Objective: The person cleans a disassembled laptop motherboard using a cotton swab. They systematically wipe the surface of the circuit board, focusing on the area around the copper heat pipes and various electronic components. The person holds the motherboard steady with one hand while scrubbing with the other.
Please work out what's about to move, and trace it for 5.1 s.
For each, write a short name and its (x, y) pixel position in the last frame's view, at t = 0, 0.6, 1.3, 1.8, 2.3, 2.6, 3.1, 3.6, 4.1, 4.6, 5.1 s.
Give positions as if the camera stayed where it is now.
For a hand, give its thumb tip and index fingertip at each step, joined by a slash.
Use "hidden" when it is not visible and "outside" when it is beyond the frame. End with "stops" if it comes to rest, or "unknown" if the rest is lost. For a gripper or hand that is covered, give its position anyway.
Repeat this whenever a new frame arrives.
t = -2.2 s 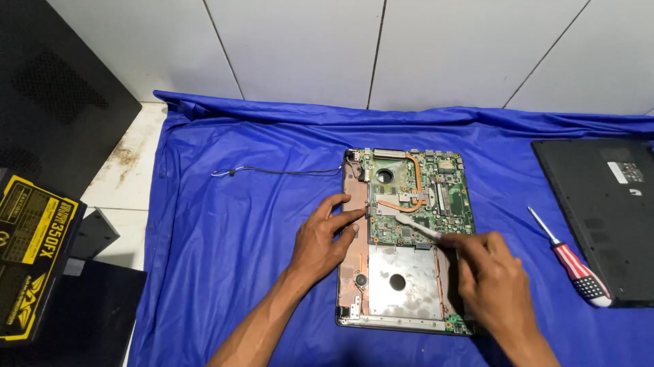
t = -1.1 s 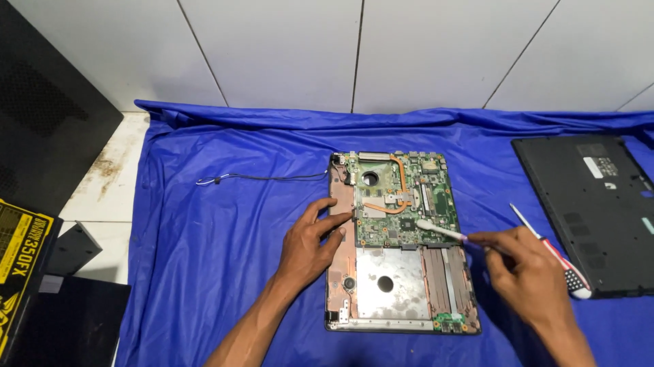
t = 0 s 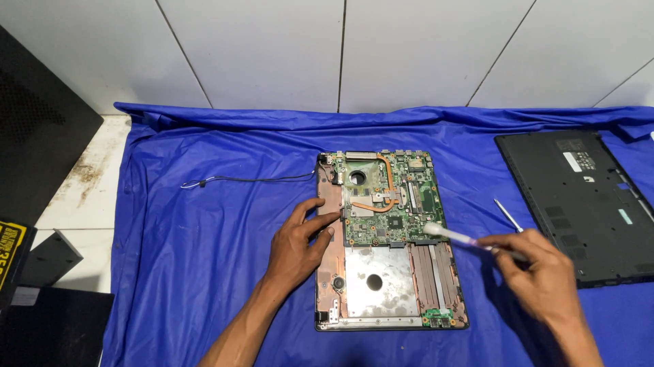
white and pink toothbrush: (472, 242) (475, 229) (488, 234) (459, 227) (449, 195) (444, 198) (460, 185) (460, 190) (466, 185) (474, 178) (465, 185)
right hand: (497, 255)/(481, 241) (499, 245)/(484, 231) (515, 252)/(498, 234) (473, 235)/(468, 228) (462, 199)/(460, 195) (454, 202)/(453, 197) (473, 193)/(468, 184) (478, 201)/(470, 192) (482, 195)/(476, 188) (484, 191)/(479, 185) (473, 199)/(472, 198)

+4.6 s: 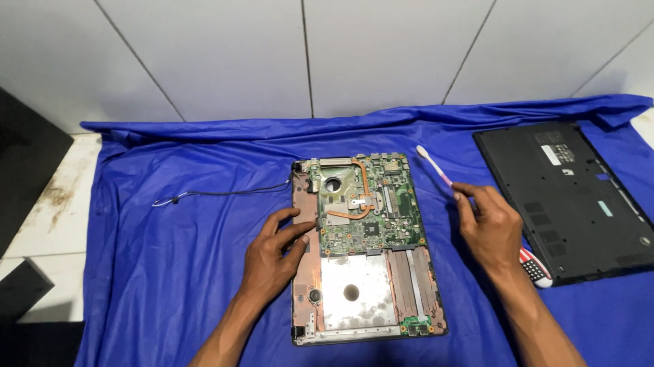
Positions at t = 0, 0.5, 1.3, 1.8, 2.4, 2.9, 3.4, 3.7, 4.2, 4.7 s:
white and pink toothbrush: (448, 180) (440, 187) (440, 191) (442, 210) (444, 224) (450, 223) (456, 219) (459, 222) (454, 215) (443, 220)
right hand: (459, 193)/(453, 187) (448, 202)/(447, 201) (453, 204)/(449, 200) (465, 211)/(458, 209) (455, 208)/(457, 210) (473, 201)/(483, 226) (480, 199)/(489, 223) (479, 200)/(489, 222) (478, 194)/(488, 218) (461, 197)/(474, 219)

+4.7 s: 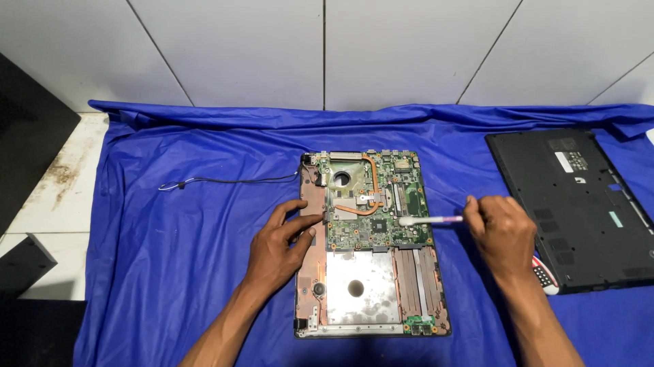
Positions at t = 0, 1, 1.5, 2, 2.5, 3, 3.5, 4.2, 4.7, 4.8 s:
white and pink toothbrush: (452, 219) (434, 203) (430, 214) (427, 212) (422, 221) (402, 207) (342, 235) (351, 239) (352, 224) (351, 233)
right hand: (472, 198)/(484, 221) (444, 208)/(448, 208) (439, 215)/(448, 217) (439, 217)/(446, 216) (430, 224)/(434, 222) (413, 218)/(410, 211) (345, 255)/(350, 251) (352, 262)/(367, 256) (357, 239)/(365, 237) (353, 256)/(364, 252)

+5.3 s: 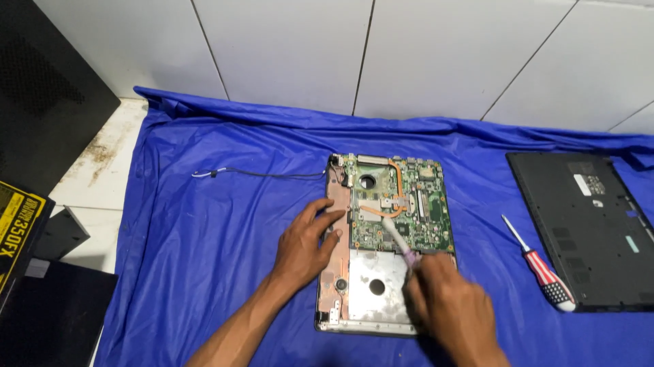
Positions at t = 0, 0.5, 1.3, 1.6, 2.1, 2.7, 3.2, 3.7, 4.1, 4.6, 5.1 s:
white and pink toothbrush: (410, 257) (447, 271) (476, 251) (488, 251) (441, 243) (403, 239) (390, 217) (389, 175) (424, 182) (424, 176) (470, 229)
left hand: (337, 232)/(342, 212) (354, 245)/(358, 217) (362, 252)/(370, 222) (361, 251)/(354, 204) (359, 253)/(350, 207) stops
right hand: (410, 279)/(423, 276) (454, 291)/(460, 288) (489, 262)/(488, 256) (498, 261)/(499, 253) (454, 249)/(453, 243) (414, 245)/(414, 240) (399, 224)/(398, 221) (400, 182)/(402, 175) (434, 190)/(434, 181) (433, 184)/(432, 175) (481, 236)/(478, 228)

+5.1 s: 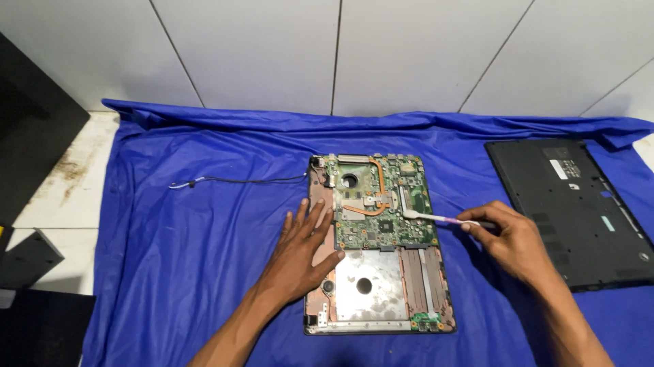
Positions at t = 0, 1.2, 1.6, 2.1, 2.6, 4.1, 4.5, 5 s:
white and pink toothbrush: (452, 220) (452, 244) (440, 242) (461, 240) (454, 208) (428, 178) (416, 180) (403, 222)
right hand: (462, 227)/(460, 219) (454, 249)/(468, 249) (442, 245)/(451, 246) (463, 246)/(474, 243) (455, 211)/(467, 208) (443, 191)/(435, 179) (423, 196)/(422, 181) (407, 248)/(407, 244)

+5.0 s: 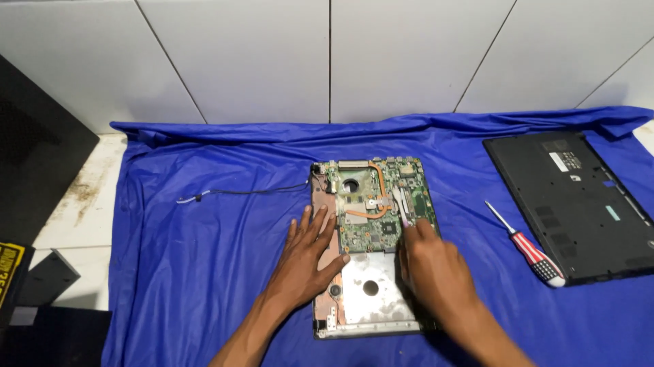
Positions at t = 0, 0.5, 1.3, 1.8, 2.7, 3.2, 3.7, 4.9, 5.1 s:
white and pink toothbrush: (406, 223) (388, 275) (348, 262) (343, 250) (342, 257) (353, 284) (393, 265) (435, 232) (429, 224)
right hand: (411, 249)/(411, 245) (379, 305)/(385, 287) (342, 286)/(351, 277) (337, 276)/(346, 270) (332, 286)/(341, 270) (342, 315)/(351, 299) (424, 291)/(398, 269) (449, 235)/(444, 232) (444, 223)/(434, 220)

